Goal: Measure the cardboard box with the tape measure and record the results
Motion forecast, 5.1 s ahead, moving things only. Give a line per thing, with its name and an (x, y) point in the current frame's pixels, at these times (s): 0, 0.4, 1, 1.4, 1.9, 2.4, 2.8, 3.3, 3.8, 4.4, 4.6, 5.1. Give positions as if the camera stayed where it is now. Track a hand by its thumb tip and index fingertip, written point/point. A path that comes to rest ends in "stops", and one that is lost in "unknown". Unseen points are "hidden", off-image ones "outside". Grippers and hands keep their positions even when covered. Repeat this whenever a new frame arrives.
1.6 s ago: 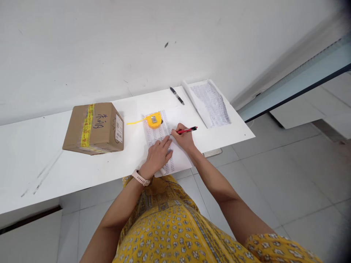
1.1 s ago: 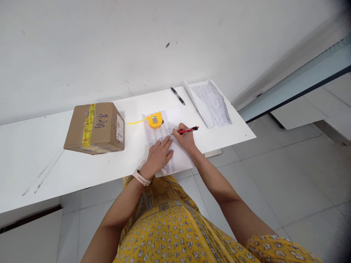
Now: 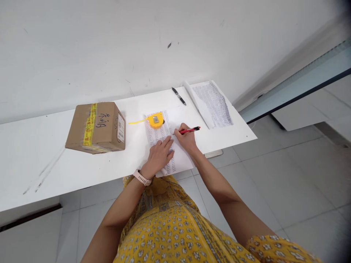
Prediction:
yellow tape measure: (156, 121) (156, 121) (156, 121) (153, 122) (145, 149) (85, 196) (76, 197) (80, 167) (86, 187) (32, 208) outside (23, 157)
red and black pen: (189, 131) (190, 131) (184, 135) (154, 156) stops
left hand: (172, 151)/(173, 141) (172, 151)/(173, 141) (170, 154)/(172, 144) (160, 173)/(166, 163) (153, 172)/(137, 156) (99, 192)/(86, 177) (90, 195)/(78, 183) (56, 179)/(76, 166) (65, 200)/(86, 182) (8, 222)/(48, 182) outside/(8, 163) (10, 152)/(44, 142)
right hand: (176, 130)/(183, 134) (176, 130)/(183, 134) (178, 129)/(176, 126) (156, 126)/(155, 114) (144, 158)/(133, 144) (85, 205)/(76, 167) (71, 174)/(76, 161) (86, 104)/(89, 106) (84, 115)/(92, 120) (79, 105)/(92, 113) (95, 132)/(108, 135) (107, 148)/(116, 155)

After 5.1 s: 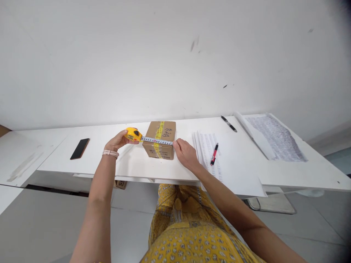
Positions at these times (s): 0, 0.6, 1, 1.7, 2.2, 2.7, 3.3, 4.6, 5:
yellow tape measure: (134, 134) (136, 136) (134, 137) (134, 146) (146, 197) (134, 153) (151, 146) (157, 150) (154, 151)
cardboard box with yellow tape: (160, 140) (160, 140) (160, 140) (160, 140) (160, 140) (160, 139) (159, 129) stops
left hand: (129, 130)/(138, 131) (132, 132)/(141, 131) (131, 132)/(138, 135) (131, 151)/(141, 139) (137, 201)/(153, 182) (129, 152)/(132, 148) (149, 144)/(152, 139) (159, 152)/(158, 143) (151, 151)/(155, 145)
right hand: (175, 142)/(178, 149) (169, 143)/(176, 145) (169, 144)/(175, 144) (173, 142)/(180, 147) (169, 146)/(177, 153) (165, 150)/(164, 133) (165, 122)/(162, 113) (165, 118)/(157, 113) (165, 119)/(160, 109)

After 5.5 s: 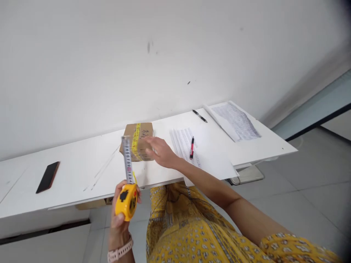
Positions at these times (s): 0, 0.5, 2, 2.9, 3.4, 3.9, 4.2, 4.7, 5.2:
yellow tape measure: (127, 202) (177, 198) (185, 138) stops
red and black pen: (192, 148) (192, 148) (220, 136) (214, 141) stops
left hand: (122, 216)/(128, 184) (181, 210)/(174, 174) (186, 154)/(184, 139) (204, 164)/(204, 153) stops
right hand: (148, 150)/(142, 140) (189, 167)/(181, 170) (216, 129)/(209, 134) (202, 142)/(207, 145) stops

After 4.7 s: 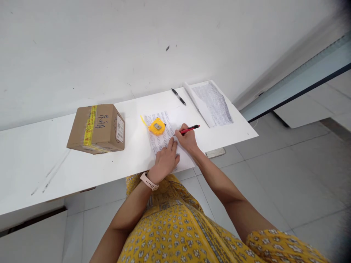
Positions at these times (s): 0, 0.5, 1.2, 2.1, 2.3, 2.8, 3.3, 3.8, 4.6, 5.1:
yellow tape measure: (157, 127) (157, 127) (157, 127) (158, 126) (159, 127) (154, 156) (85, 198) (89, 215) (58, 236) (35, 148)
red and black pen: (189, 129) (188, 130) (188, 130) (175, 138) stops
left hand: (177, 155)/(175, 142) (177, 155)/(176, 142) (177, 155)/(176, 142) (163, 137)/(162, 128) (162, 133)/(158, 116) (160, 173)/(146, 137) (71, 217)/(73, 177) (51, 253)/(79, 200) outside/(56, 211) (16, 141)/(26, 141)
right hand: (176, 132)/(181, 134) (177, 132)/(181, 134) (177, 132)/(181, 134) (186, 134)/(177, 127) (184, 133)/(177, 127) (161, 140)/(153, 146) (86, 111)/(98, 120) (88, 113)/(90, 114) (90, 103)/(95, 106) (102, 145)/(109, 149)

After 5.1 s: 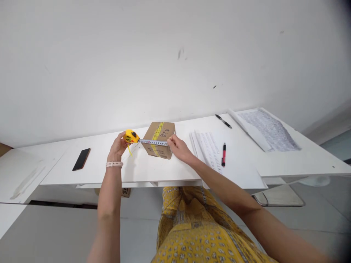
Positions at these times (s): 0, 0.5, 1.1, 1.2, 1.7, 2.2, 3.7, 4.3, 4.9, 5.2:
yellow tape measure: (131, 137) (137, 136) (136, 141) (136, 142) (134, 144) (150, 183) (165, 167) (166, 167) (171, 177) (171, 176)
cardboard box with yellow tape: (159, 140) (159, 141) (157, 140) (157, 140) (156, 140) (156, 140) (169, 144) (169, 148) stops
left hand: (126, 132)/(128, 133) (131, 131)/(135, 133) (130, 137)/(133, 138) (129, 138)/(131, 138) (129, 139)/(130, 140) (148, 195)/(154, 171) (166, 172)/(167, 155) (167, 167)/(170, 157) (177, 183)/(171, 166) (176, 182)/(171, 165)
right hand: (168, 140)/(171, 145) (166, 142)/(168, 145) (167, 135)/(169, 137) (166, 136)/(168, 137) (166, 136)/(169, 139) (172, 146)/(176, 148) (181, 132)/(178, 128) (177, 133)/(170, 128) stops

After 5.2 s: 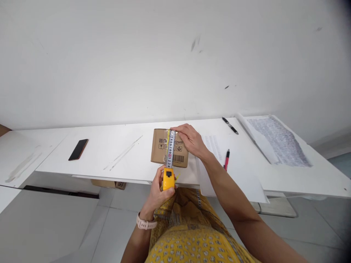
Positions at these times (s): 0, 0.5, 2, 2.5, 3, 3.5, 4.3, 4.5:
yellow tape measure: (168, 179) (148, 198) (158, 134) stops
red and black pen: (227, 160) (227, 160) (262, 143) (247, 157) stops
cardboard box with yellow tape: (169, 148) (157, 145) stops
left hand: (174, 189)/(170, 168) (148, 218)/(150, 178) (228, 172)/(238, 167) (227, 183)/(229, 166) stops
right hand: (182, 133)/(171, 129) (163, 159)/(155, 154) (250, 136)/(246, 144) (229, 150)/(231, 153) (228, 152)/(235, 158) stops

